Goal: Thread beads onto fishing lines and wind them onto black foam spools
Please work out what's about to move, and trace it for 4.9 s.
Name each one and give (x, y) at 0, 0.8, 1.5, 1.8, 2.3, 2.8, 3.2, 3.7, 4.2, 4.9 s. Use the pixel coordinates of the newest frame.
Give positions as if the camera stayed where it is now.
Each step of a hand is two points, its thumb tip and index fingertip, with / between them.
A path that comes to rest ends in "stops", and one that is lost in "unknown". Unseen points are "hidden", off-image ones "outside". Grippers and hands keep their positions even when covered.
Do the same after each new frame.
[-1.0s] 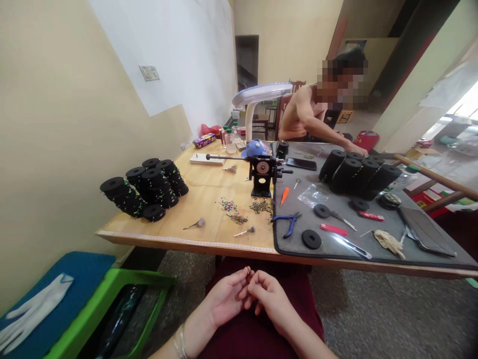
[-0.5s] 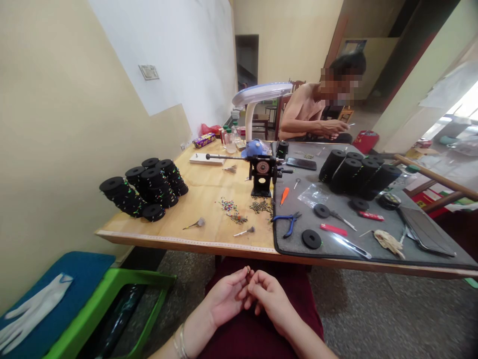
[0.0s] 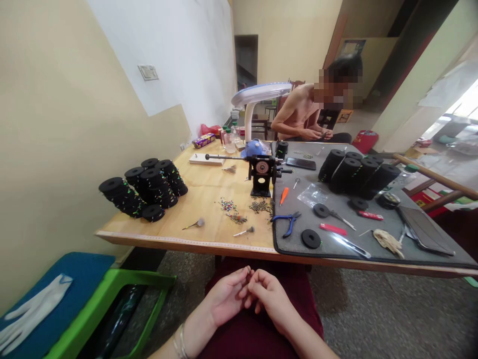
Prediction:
wire bead threader with gray tab: (246, 231) (246, 231) (246, 231) (246, 231) (246, 231) (249, 230) (244, 233) (245, 278) stops
thin fishing line with beads: (249, 275) (252, 274) (260, 279) (267, 283) (260, 278) (268, 271) (270, 272) (259, 279) (250, 294) (250, 293)
left hand: (250, 268)/(251, 273) (252, 272)/(251, 278) (245, 256)/(238, 256) (249, 253)/(240, 254) (263, 272)/(262, 283) (252, 237)/(254, 230) (249, 238)/(250, 232) (251, 277)/(246, 275) (247, 273)/(241, 275) (248, 273)/(242, 275)
right hand: (246, 281)/(252, 288) (252, 272)/(254, 283) (262, 277)/(260, 284) (268, 278)/(267, 288) (263, 279)/(256, 270) (268, 266)/(271, 275) (272, 265)/(273, 274) (259, 272)/(263, 281) (250, 290)/(255, 297) (251, 287)/(254, 295)

